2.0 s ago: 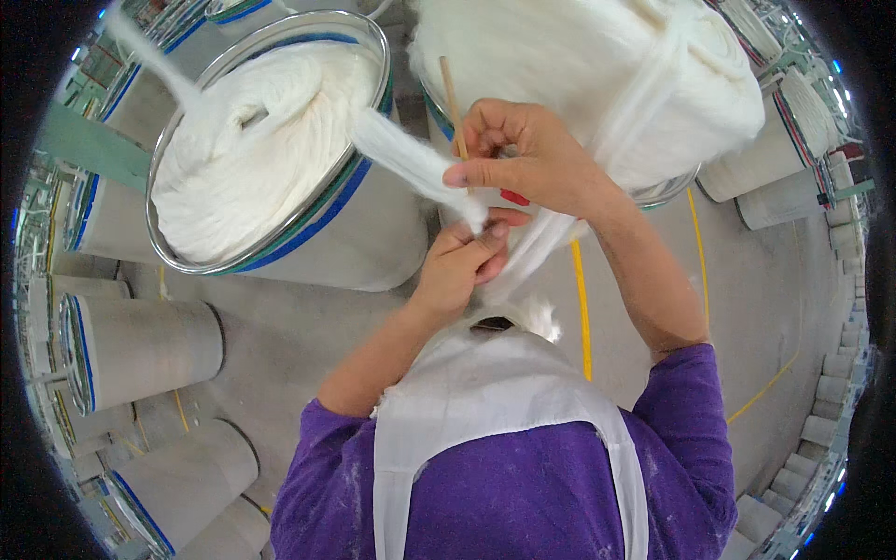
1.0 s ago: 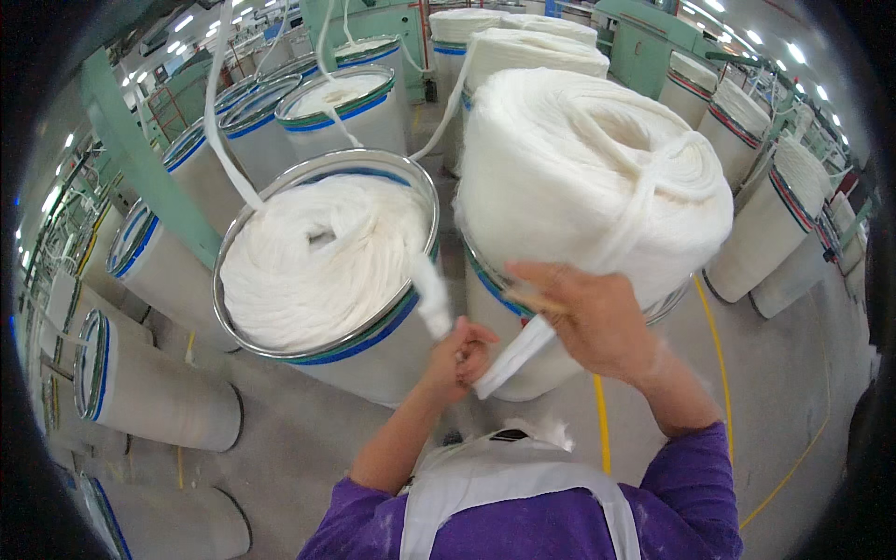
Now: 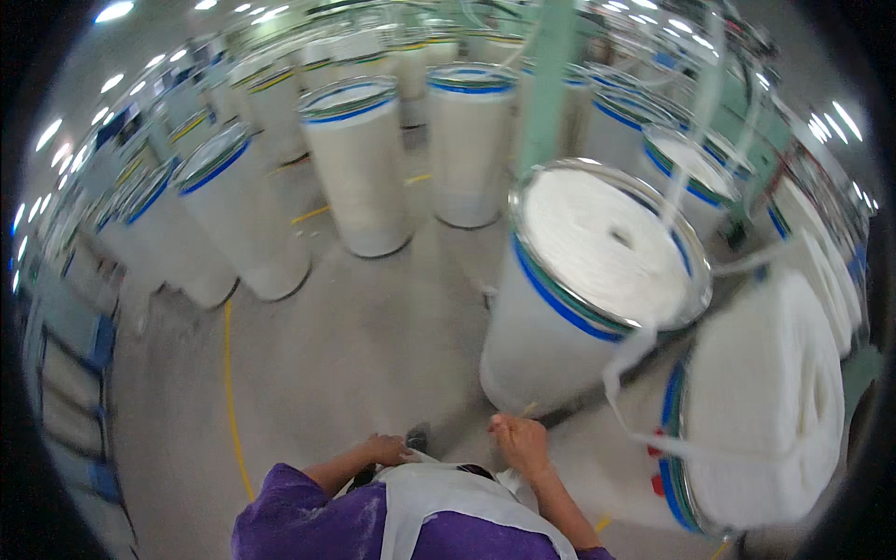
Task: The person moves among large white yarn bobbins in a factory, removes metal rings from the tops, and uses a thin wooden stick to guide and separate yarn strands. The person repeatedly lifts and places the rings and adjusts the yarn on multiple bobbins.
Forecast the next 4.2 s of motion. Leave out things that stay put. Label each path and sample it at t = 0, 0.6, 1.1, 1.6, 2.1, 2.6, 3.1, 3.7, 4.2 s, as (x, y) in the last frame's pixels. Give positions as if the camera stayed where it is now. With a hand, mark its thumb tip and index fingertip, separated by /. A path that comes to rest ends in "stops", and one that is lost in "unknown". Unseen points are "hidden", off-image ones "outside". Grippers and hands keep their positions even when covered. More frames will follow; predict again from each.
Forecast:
left hand: (413, 464)/(408, 455) (315, 414)/(316, 389) (260, 341)/(259, 338) (213, 274)/(212, 272) (195, 167)/(193, 160) (199, 179)/(196, 181) stops
right hand: (492, 423)/(494, 427) (331, 387)/(329, 380) (331, 266)/(333, 263) (219, 215)/(217, 215) (206, 158)/(205, 155) (197, 170)/(200, 170) (197, 173)/(200, 171) (208, 171)/(207, 171) (235, 154)/(225, 158)

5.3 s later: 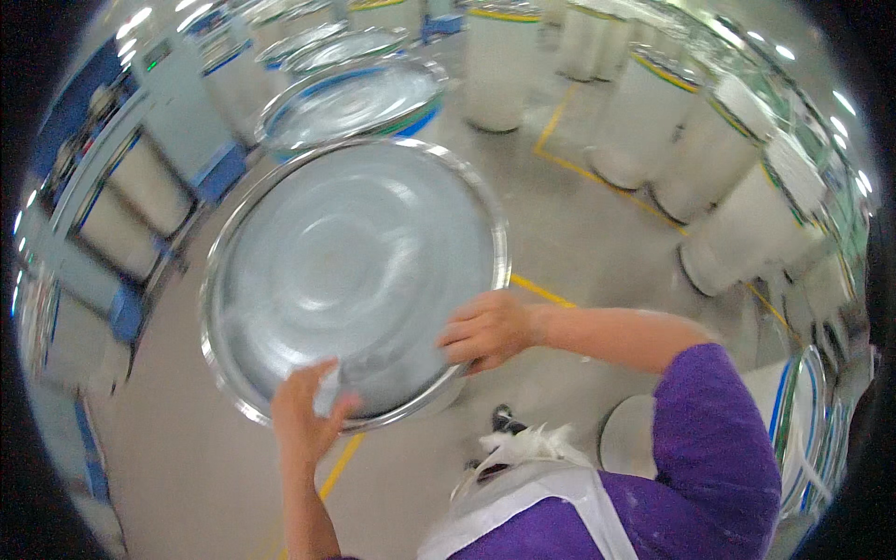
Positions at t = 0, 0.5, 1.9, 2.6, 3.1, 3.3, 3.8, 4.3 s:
empty white can with blue band: (356, 283) (305, 239) (258, 239) (258, 239) hidden hidden hidden hidden
left hand: (352, 399)/(332, 367) (292, 293)/(279, 279) (484, 237)/(479, 235) (493, 137)/(490, 140) (509, 107)/(505, 111) (518, 98)/(515, 102) (564, 61)/(563, 63) (576, 68)/(573, 70)
right hand: (462, 374)/(459, 355) (327, 265)/(308, 230) (586, 337)/(587, 337) (590, 162)/(589, 168) (587, 115)/(587, 120) (587, 97)/(587, 100) (606, 104)/(607, 108) (635, 86)/(636, 89)

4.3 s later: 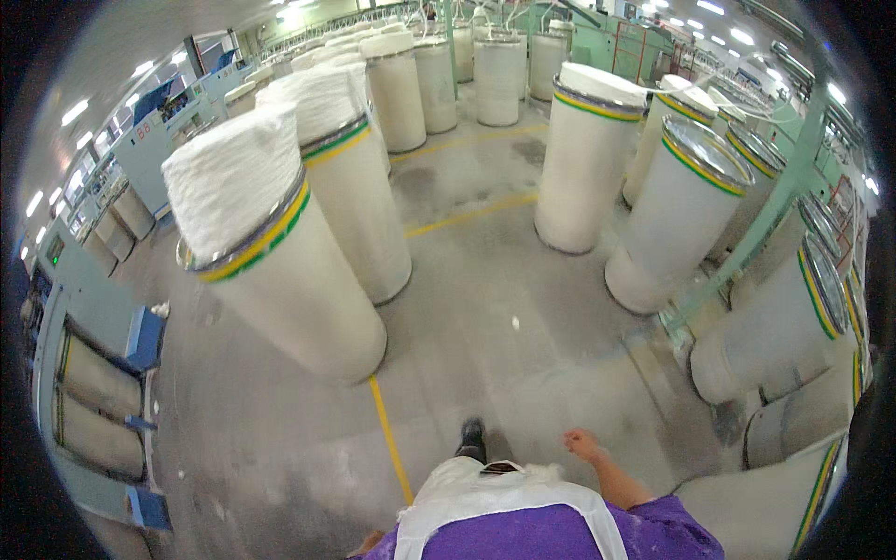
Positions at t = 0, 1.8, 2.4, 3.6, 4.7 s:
white can heaped with yarn: hidden (415, 55) (411, 54) (440, 50) (457, 35)
partly filled yarn can with red tag: hidden (500, 78) (500, 78) (482, 71) (492, 81)
left hand: (394, 533)/(393, 532) (428, 86)/(423, 86) (392, 60)/(385, 61) (428, 52)/(427, 52) (471, 46)/(469, 47)
right hand: (563, 442)/(564, 439) (535, 133)/(536, 136) (496, 56)/(498, 57) (472, 42)/(467, 39) (502, 44)/(497, 44)

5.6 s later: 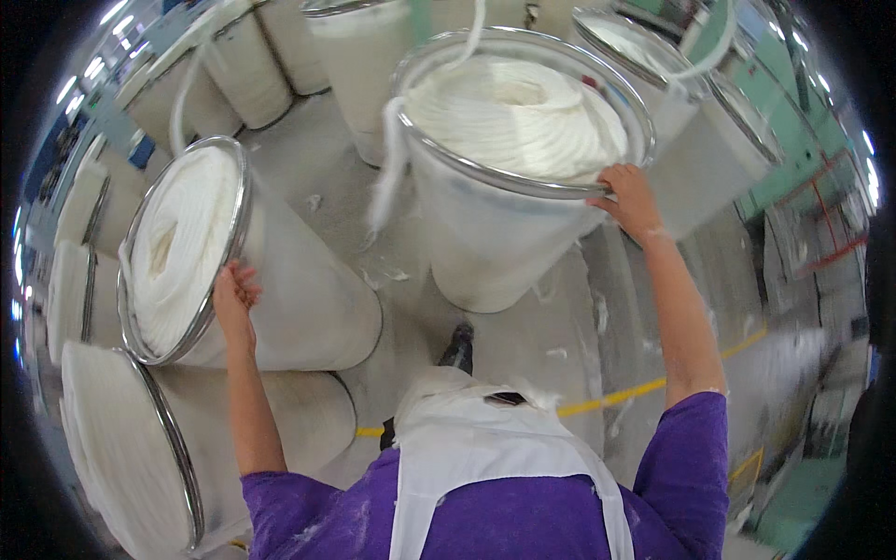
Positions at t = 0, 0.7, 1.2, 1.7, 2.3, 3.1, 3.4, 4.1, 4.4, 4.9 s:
white can heaped with yarn: (189, 445) (158, 473) (207, 446) outside outside (514, 541) outside (681, 474) (690, 419) (759, 364)
partly filled yarn can with red tag: (511, 161) (488, 159) (489, 175) stops
small white fiber scrap: hidden hidden hidden (637, 420) (637, 420) (632, 445) (656, 443) (678, 448) hidden hidden
left hand: (224, 271)/(241, 266) (160, 386)/(150, 378) (156, 350)/(156, 343) (252, 526)/(240, 500) outside (442, 551)/(412, 533) outside (625, 523)/(589, 536) (655, 510)/(624, 527) (758, 405)/(741, 434)
right hand: (591, 205)/(603, 189) (542, 182)/(541, 142) (551, 518)/(557, 509) (538, 549)/(540, 544) (629, 518)/(626, 515) (689, 456)/(681, 448) (707, 457)/(705, 454) (702, 475)/(694, 475) (737, 455)/(727, 456) (770, 355)/(765, 350)

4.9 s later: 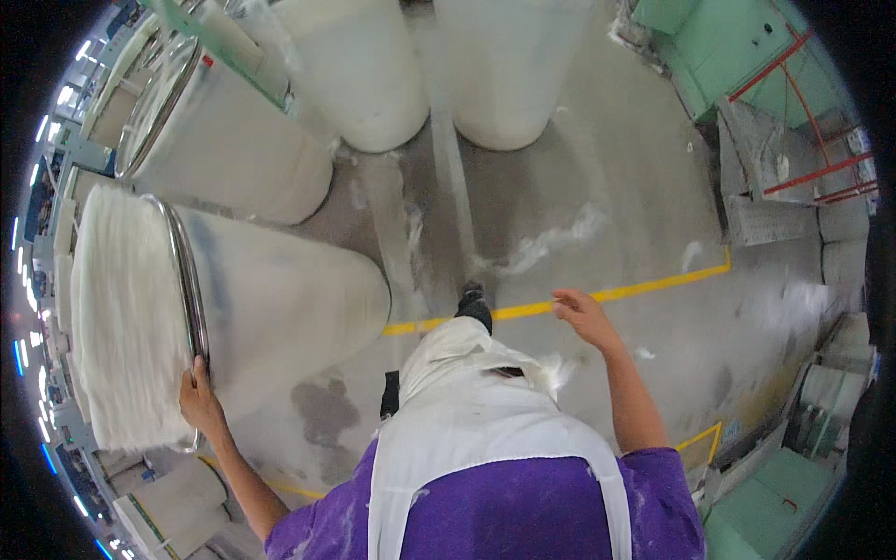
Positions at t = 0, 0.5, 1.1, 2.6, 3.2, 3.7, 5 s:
white can heaped with yarn: (224, 311) (260, 185) (347, 59) outside outside (293, 91) outside
partly filled yarn can with metal rim: (507, 70) (507, 70) outside outside outside outside outside
left hand: (194, 359)/(203, 383) (250, 193)/(228, 189) (367, 74)/(337, 72) outside (484, 1)/(464, 1) (354, 172)/(341, 211) outside
right hand: (557, 307)/(555, 295) (572, 80)/(565, 76) outside outside outside outside outside

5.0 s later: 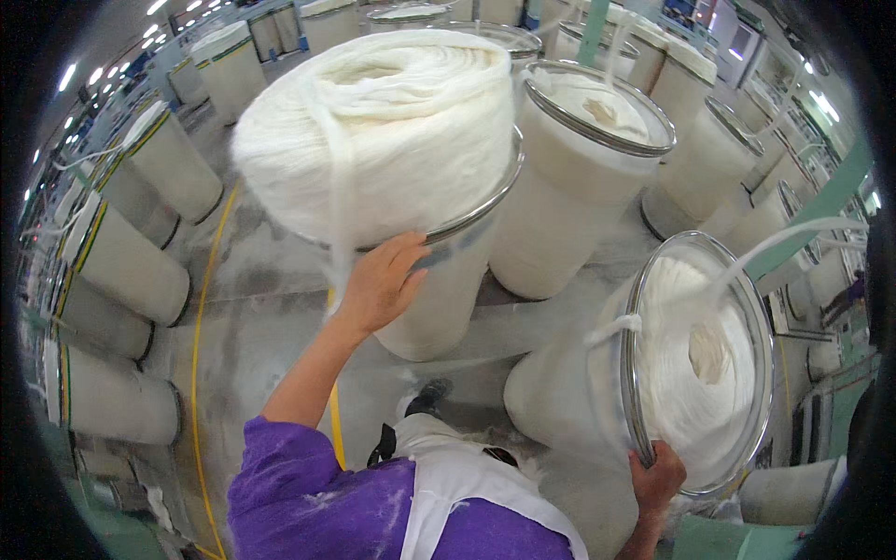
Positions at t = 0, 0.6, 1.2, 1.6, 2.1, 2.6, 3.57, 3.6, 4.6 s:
white can heaped with yarn: (389, 182) (408, 185) stops
partly filled yarn can with metal rim: (651, 367) (662, 368) (669, 371) stops
long white yarn strand: (340, 196) (422, 221) (429, 248) (439, 266) (459, 276) (460, 275) (480, 269) (481, 269) (490, 279)
short white yarn tail: (612, 330) (612, 330) (633, 316) (610, 300) (637, 325) (613, 347) (631, 364) (631, 364) (635, 373)
left hand: (422, 272)/(425, 250) (456, 292)/(440, 264) (472, 361)/(475, 354) (553, 328)/(557, 309) (599, 336)/(602, 317) (590, 316)/(603, 308) (606, 330)/(616, 295) (605, 330)/(616, 295) (608, 375)/(610, 334)
right hand: (636, 457)/(653, 451) (634, 446)/(654, 431) (601, 336)/(609, 332) (624, 314)/(606, 326) (608, 354)/(628, 327) (620, 353)/(609, 374) (464, 425)/(468, 417) (465, 428)/(468, 424) (623, 322)/(605, 299)

